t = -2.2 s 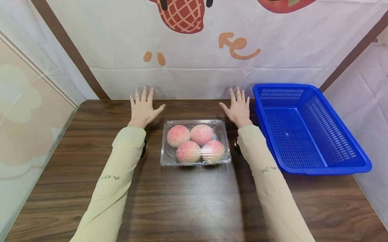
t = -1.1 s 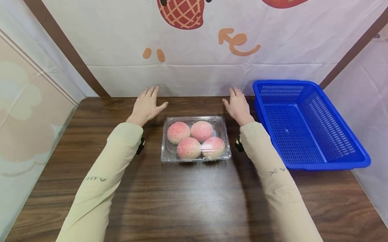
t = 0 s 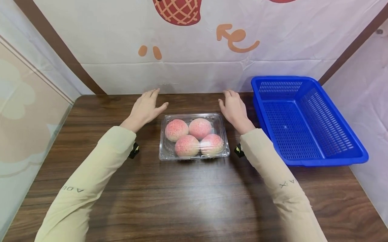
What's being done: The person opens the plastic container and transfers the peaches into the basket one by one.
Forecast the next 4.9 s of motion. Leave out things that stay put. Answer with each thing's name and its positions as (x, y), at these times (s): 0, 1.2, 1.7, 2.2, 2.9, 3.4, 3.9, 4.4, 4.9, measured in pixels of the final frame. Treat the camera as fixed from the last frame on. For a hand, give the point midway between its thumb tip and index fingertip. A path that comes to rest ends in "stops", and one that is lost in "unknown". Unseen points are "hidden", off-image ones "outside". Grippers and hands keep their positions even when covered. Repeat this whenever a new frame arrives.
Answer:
left hand: (155, 96) (156, 103) (156, 107) (157, 111) (155, 115) (154, 118) (153, 121) (150, 124) (149, 128)
right hand: (213, 96) (210, 104) (209, 107) (210, 111) (209, 116) (211, 119) (214, 124) (216, 126) (217, 128)

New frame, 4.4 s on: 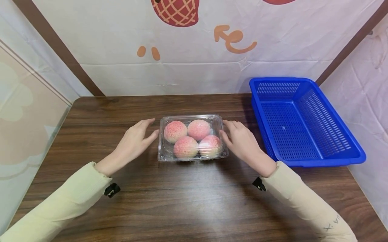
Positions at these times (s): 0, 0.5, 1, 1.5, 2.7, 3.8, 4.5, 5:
left hand: (148, 124) (147, 128) (148, 131) (147, 135) (150, 145) (151, 151) (153, 155) (152, 156)
right hand: (214, 126) (216, 127) (217, 130) (219, 132) (216, 137) stops

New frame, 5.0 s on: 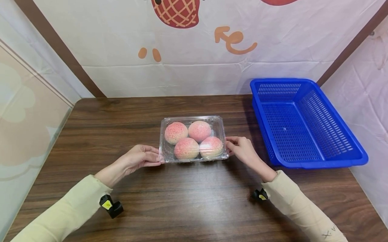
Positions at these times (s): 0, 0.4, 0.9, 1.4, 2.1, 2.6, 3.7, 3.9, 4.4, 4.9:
left hand: (153, 157) (153, 157) (153, 157) (153, 158) (153, 158) (154, 157) (151, 151) (152, 151) (153, 150) (154, 145)
right hand: (217, 141) (217, 141) (217, 141) (217, 140) (217, 140) (217, 141) (220, 145) (220, 147) (220, 149) (221, 150)

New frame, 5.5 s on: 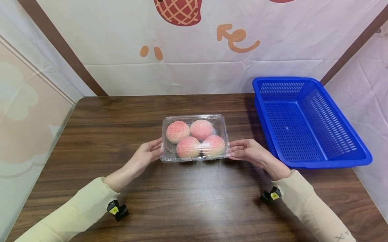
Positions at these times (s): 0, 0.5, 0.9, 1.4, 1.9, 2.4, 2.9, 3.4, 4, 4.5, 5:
left hand: (155, 144) (155, 144) (155, 144) (155, 143) (154, 141) (153, 138) (153, 135) (155, 138) (156, 142) stops
right hand: (222, 150) (222, 151) (221, 150) (221, 149) (221, 143) (220, 137) (218, 134) (219, 137) (217, 136) (214, 136) (210, 138)

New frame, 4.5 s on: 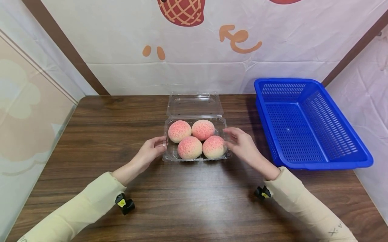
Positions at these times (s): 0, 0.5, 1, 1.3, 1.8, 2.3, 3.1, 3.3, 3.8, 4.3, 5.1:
right hand: (216, 137) (212, 138) (207, 142) (206, 144) (205, 146) (203, 147) (201, 149) stops

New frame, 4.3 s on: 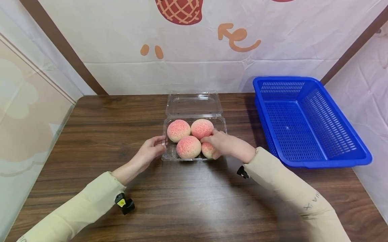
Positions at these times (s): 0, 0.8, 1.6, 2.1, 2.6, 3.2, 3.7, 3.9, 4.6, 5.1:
pink and yellow peach: (212, 148) (212, 148) (212, 147) (212, 146) (212, 145) (210, 140) (209, 137) (209, 136) (209, 132) (209, 128)
right hand: (200, 150) (201, 151) (199, 148) (199, 148) (199, 147) (198, 144) (197, 140) (197, 139) (197, 133) (197, 130)

